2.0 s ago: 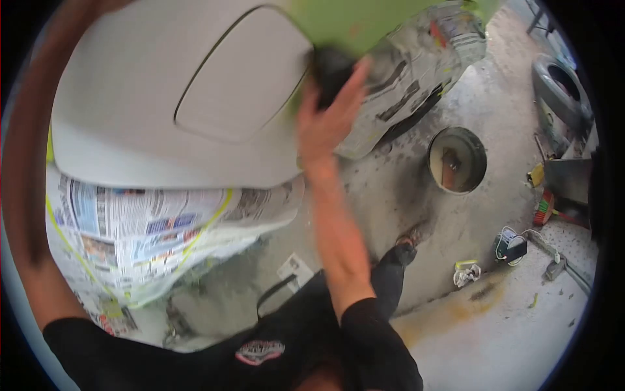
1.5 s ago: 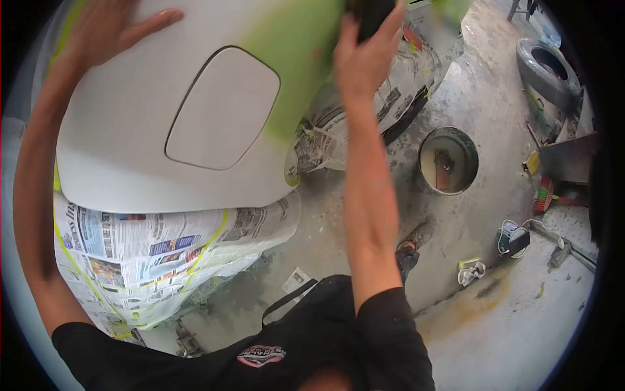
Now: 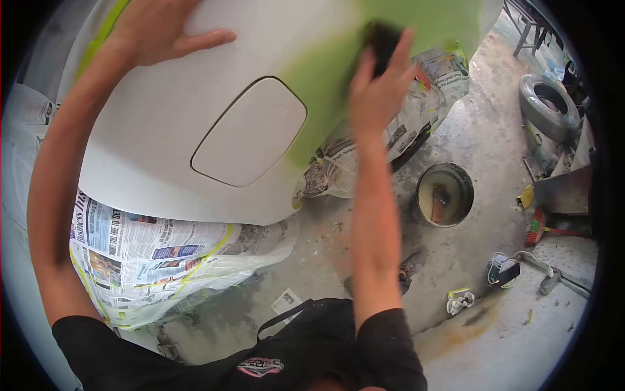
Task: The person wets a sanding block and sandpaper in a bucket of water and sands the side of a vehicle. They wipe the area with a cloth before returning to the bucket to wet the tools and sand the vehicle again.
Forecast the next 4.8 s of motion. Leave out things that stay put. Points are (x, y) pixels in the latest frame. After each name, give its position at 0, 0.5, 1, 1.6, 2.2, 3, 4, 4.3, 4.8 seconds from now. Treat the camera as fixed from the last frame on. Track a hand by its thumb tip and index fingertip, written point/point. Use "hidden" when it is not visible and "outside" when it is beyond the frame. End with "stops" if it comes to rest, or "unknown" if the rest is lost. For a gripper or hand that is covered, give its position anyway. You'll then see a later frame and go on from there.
black sanding block with sandpaper: (383, 46) (382, 20) (327, 48) outside (303, 62) (302, 98) (384, 16) (301, 73) (316, 31)
right hand: (366, 53)/(410, 33) (365, 32)/(410, 10) (320, 64)/(357, 29) (378, 8)/outside (300, 88)/(302, 46) (303, 98)/(298, 77) (365, 31)/(400, 1) (307, 69)/(313, 33) (305, 40)/outside

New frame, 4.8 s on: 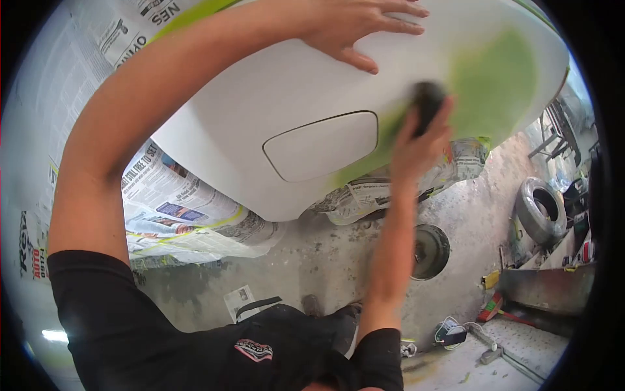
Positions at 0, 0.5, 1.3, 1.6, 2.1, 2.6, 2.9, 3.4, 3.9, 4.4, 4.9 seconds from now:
black sanding block with sandpaper: (426, 106) (433, 81) (448, 104) (408, 147) (389, 155) (395, 146) (402, 121) (437, 89) (481, 80) (488, 81) (477, 110)
left hand: (377, 61)/(421, 23) (374, 64)/(421, 25) (378, 65)/(424, 33) (377, 69)/(422, 31) (376, 66)/(425, 33) (376, 62)/(428, 31) (395, 52)/(441, 41) (389, 52)/(435, 39) (387, 50)/(435, 38) (389, 46)/(435, 38) (397, 53)/(444, 45)
right hand: (415, 105)/(454, 96) (411, 97)/(448, 83) (439, 109)/(463, 96) (403, 139)/(429, 134) (375, 161)/(398, 151) (386, 146)/(403, 130) (403, 117)/(420, 99) (430, 100)/(451, 78) (468, 82)/(497, 75) (469, 82)/(497, 73) (466, 112)/(496, 112)

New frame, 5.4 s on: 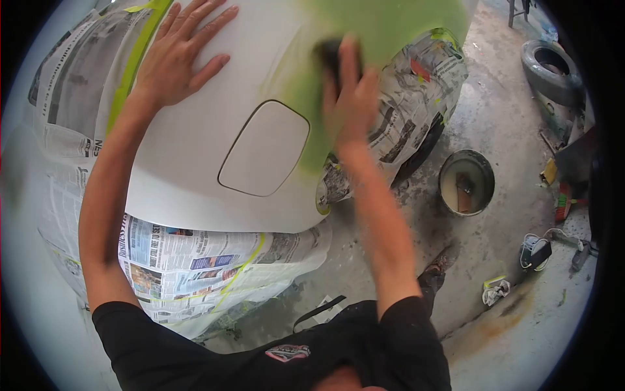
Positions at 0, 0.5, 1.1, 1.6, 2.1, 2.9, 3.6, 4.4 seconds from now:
black sanding block with sandpaper: (336, 61) (324, 125) (305, 178) (324, 147) (346, 112) (311, 182) (358, 86) (319, 164)
right hand: (329, 74)/(346, 42) (316, 134)/(339, 111) (294, 188)/(315, 170) (313, 151)/(341, 132) (334, 114)/(367, 94) (303, 183)/(322, 164) (342, 102)/(370, 79) (313, 175)/(325, 155)

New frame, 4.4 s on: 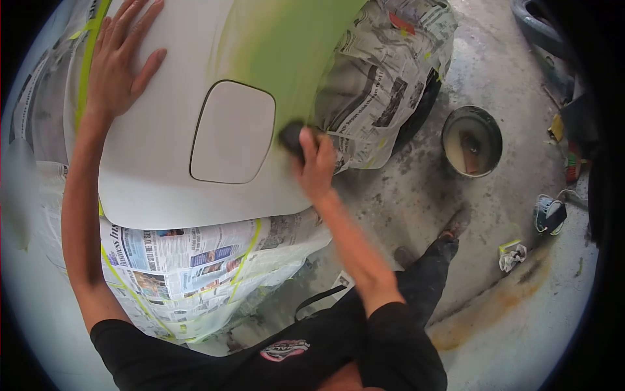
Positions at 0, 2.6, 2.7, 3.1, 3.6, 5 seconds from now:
black sanding block with sandpaper: (296, 140) hidden (287, 157) (295, 96) (294, 102) outside

